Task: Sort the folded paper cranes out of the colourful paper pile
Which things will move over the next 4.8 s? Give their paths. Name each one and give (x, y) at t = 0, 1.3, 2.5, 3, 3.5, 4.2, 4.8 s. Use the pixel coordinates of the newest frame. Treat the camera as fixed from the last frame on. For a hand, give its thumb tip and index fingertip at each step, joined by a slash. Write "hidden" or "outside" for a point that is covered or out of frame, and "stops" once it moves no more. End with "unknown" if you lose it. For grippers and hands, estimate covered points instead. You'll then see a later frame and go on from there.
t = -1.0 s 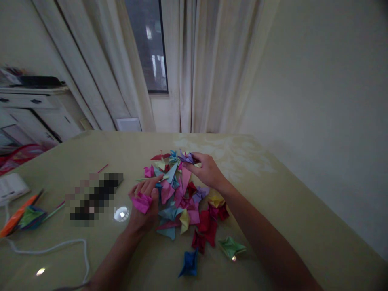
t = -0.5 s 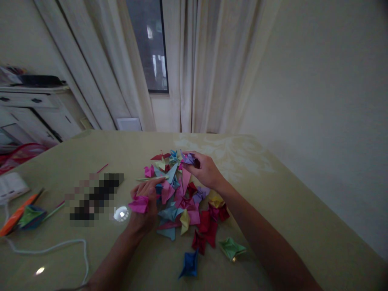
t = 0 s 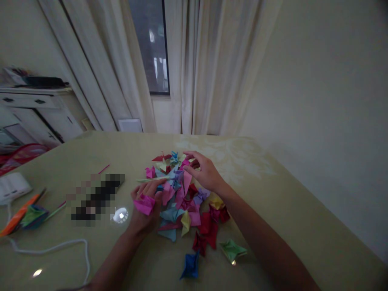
red folded paper triangle: (211, 234) (211, 234) (211, 234) (211, 234) (211, 234) (211, 234) (206, 222)
green paper crane: (233, 251) (233, 251) (217, 245) (219, 234) (220, 222) (217, 209) (223, 202)
dark blue paper crane: (190, 266) (190, 266) (186, 283) (186, 244) (202, 238) stops
left hand: (160, 191)/(166, 182) (152, 191)/(165, 181) (154, 191)/(154, 178) (195, 234)/(198, 199) (182, 202)/(180, 190) (191, 221)/(198, 213) (187, 220)/(200, 215)
right hand: (184, 167)/(182, 154) (184, 167)/(182, 155) (193, 281)/(195, 227) (196, 220)/(192, 196) (216, 237)/(211, 190) (207, 214)/(207, 200) (211, 205)/(211, 195)

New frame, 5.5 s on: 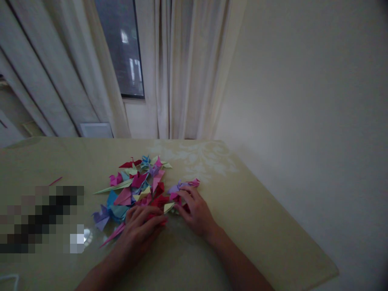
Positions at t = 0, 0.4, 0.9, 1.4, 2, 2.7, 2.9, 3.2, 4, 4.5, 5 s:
red folded paper triangle: (160, 218) (155, 217) (181, 206) (223, 194) (218, 213) (217, 220) stops
small pink paper crane: (194, 184) (194, 184) (194, 184) (194, 184) (192, 178) (189, 167) (191, 167) (206, 165) hidden hidden hidden
yellow paper crane: (182, 198) (182, 198) (182, 198) (182, 198) (182, 198) (182, 198) (182, 198) (189, 193) (202, 180) (206, 186) (206, 186)
lavender paper crane: (177, 188) (177, 188) (177, 188) (177, 188) hidden hidden hidden hidden (171, 185) (193, 175) (205, 174)
red paper crane: hidden hidden hidden hidden hidden (171, 205) (171, 205) (171, 205) (171, 205) (171, 205) (178, 201)
left hand: (160, 223)/(166, 220) (144, 222)/(147, 221) (166, 225)/(164, 229) (187, 232)/(192, 214) (177, 185)/(179, 186) (191, 168)/(189, 167) (184, 168)/(183, 164) (172, 197)/(172, 198) (169, 186)/(172, 182) (187, 172)/(186, 168) (180, 201)/(181, 203)
right hand: (176, 206)/(174, 193) (164, 221)/(164, 199) (194, 188)/(193, 190) (216, 180)/(215, 185) (207, 209)/(205, 209) (186, 171)/(187, 164) (191, 164)/(192, 164) (207, 161)/(207, 162) (202, 182)/(201, 180) (188, 176)/(187, 172) (194, 170)/(196, 164)

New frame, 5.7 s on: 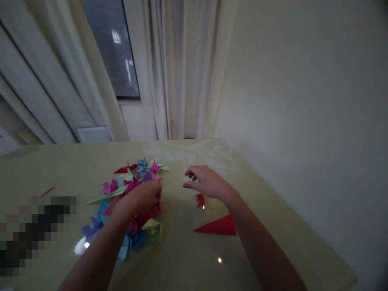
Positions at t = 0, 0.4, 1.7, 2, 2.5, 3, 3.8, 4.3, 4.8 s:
green paper crane: (153, 230) (153, 230) (153, 230) (158, 229) (181, 194) hidden hidden hidden (182, 216)
dark blue paper crane: (138, 241) (138, 241) (138, 241) (138, 241) (138, 241) (138, 241) (170, 221) (198, 227) (198, 227)
pale blue paper crane: hidden hidden hidden hidden hidden hidden hidden (151, 216) (198, 174)
left hand: (154, 199)/(157, 202) (163, 185)/(162, 186) (167, 190)/(169, 186) (151, 225)/(157, 221) (164, 225)/(163, 207) (185, 210)/(185, 211) (157, 230)/(161, 222) (151, 213)/(152, 212) (137, 210)/(136, 214)
right hand: (183, 186)/(185, 177) (187, 187)/(186, 184) (167, 201)/(168, 192) (185, 195)/(189, 182) (180, 206)/(180, 194) (183, 222)/(180, 203) (165, 233)/(164, 225) (160, 222)/(156, 202) (201, 165)/(196, 156)

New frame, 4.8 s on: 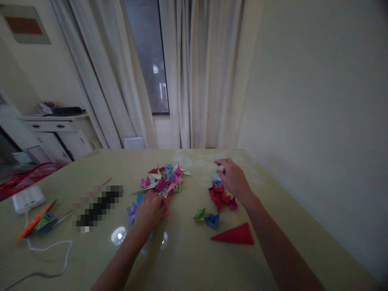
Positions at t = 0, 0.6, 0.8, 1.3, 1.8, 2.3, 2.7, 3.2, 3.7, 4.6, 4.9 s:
pink folded paper triangle: hidden hidden hidden (179, 186) (227, 261) outside outside outside outside outside hidden
pink folded paper triangle: hidden hidden hidden hidden hidden (143, 223) (143, 223) (143, 223) (143, 223) (151, 213) (183, 265)
left hand: (163, 204)/(162, 207) (180, 203)/(178, 202) (178, 188)/(180, 189) (173, 193)/(177, 191) (173, 194)/(179, 194) (195, 223)/(196, 222) (166, 202)/(169, 196) (164, 186)/(165, 186) (185, 249)/(185, 228) (142, 219)/(150, 218) (180, 242)/(188, 242)
right hand: (218, 171)/(213, 163) (176, 209)/(174, 195) (192, 199)/(192, 196) (192, 199)/(185, 175) (237, 259)/(229, 234) (216, 266)/(215, 229) (215, 211)/(210, 203) (189, 213)/(188, 197) (225, 249)/(212, 235) (209, 223)/(208, 206) (197, 258)/(191, 246)

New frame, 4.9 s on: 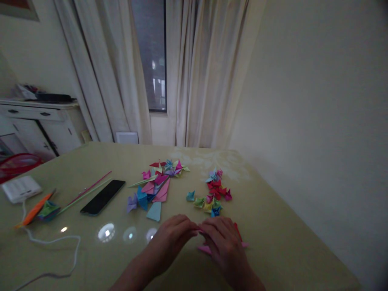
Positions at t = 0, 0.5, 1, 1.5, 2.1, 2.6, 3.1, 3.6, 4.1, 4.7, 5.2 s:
pink folded paper triangle: (200, 232) (213, 245) hidden hidden hidden hidden hidden hidden hidden hidden hidden
pink folded paper triangle: (162, 192) (179, 195) (207, 248) hidden hidden (213, 250) (213, 250) (213, 250) hidden hidden hidden
light blue folded paper triangle: (155, 212) (158, 209) (160, 206) (184, 238) (206, 240) (206, 236) (215, 239) (215, 239) hidden hidden hidden
light green folded paper triangle: hidden hidden hidden (154, 182) (154, 182) (154, 182) (154, 182) (166, 200) (202, 253) (199, 260) (199, 260)
light blue folded paper triangle: hidden hidden hidden hidden hidden hidden (163, 183) (163, 183) (168, 185) (204, 239) (201, 247)
lavender folded paper triangle: hidden hidden hidden hidden hidden hidden hidden hidden hidden (168, 193) (196, 228)
magenta paper crane: hidden hidden hidden hidden hidden hidden (190, 192) (210, 162) stops
left hand: (188, 222)/(194, 223) (174, 202)/(179, 203) (154, 219)/(159, 221) (169, 249)/(179, 247) (153, 199)/(154, 198) (163, 181)/(164, 178) (181, 191)/(181, 185) (162, 213)/(172, 211) (169, 195)/(172, 194) (167, 207)/(171, 203) (183, 218)/(192, 216)
right hand: (204, 233)/(199, 224) (209, 245)/(209, 222) (209, 255)/(209, 230) (188, 240)/(182, 221) (193, 241)/(197, 210) (210, 256)/(205, 229) (195, 186)/(191, 185) (193, 209)/(191, 192) (206, 267)/(206, 233) (209, 245)/(204, 225) (204, 233)/(194, 219)

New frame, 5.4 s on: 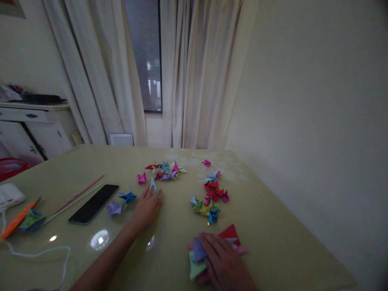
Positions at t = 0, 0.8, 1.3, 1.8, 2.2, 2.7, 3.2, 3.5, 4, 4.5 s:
light blue folded paper triangle: (153, 187) (204, 249) (211, 246) stops
lavender paper crane: (169, 176) (169, 176) (169, 176) (192, 173) (203, 178) (203, 178) hidden hidden hidden hidden
magenta paper crane: (142, 179) (142, 179) (142, 179) (142, 179) (142, 179) (142, 179) (165, 172) (202, 180) (188, 183) (188, 183)
light green paper crane: hidden hidden (152, 172) (174, 174) (192, 175) (213, 188) hidden hidden hidden hidden
left hand: (161, 200)/(165, 193) (166, 182)/(168, 176) (182, 198)/(187, 199) (154, 173)/(158, 170) (187, 185)/(191, 180) (161, 174)/(165, 171) (162, 171)/(167, 169) (193, 186)/(200, 172) (136, 187)/(136, 189) (150, 196)/(147, 187)
right hand: (208, 256)/(199, 236) (214, 256)/(205, 246) (179, 178)/(182, 178) (196, 173)/(196, 174) (178, 164)/(180, 165) (197, 161)/(200, 161) (166, 162)/(168, 163) (173, 162)/(175, 164) (179, 167)/(177, 167) (165, 163)/(167, 159)

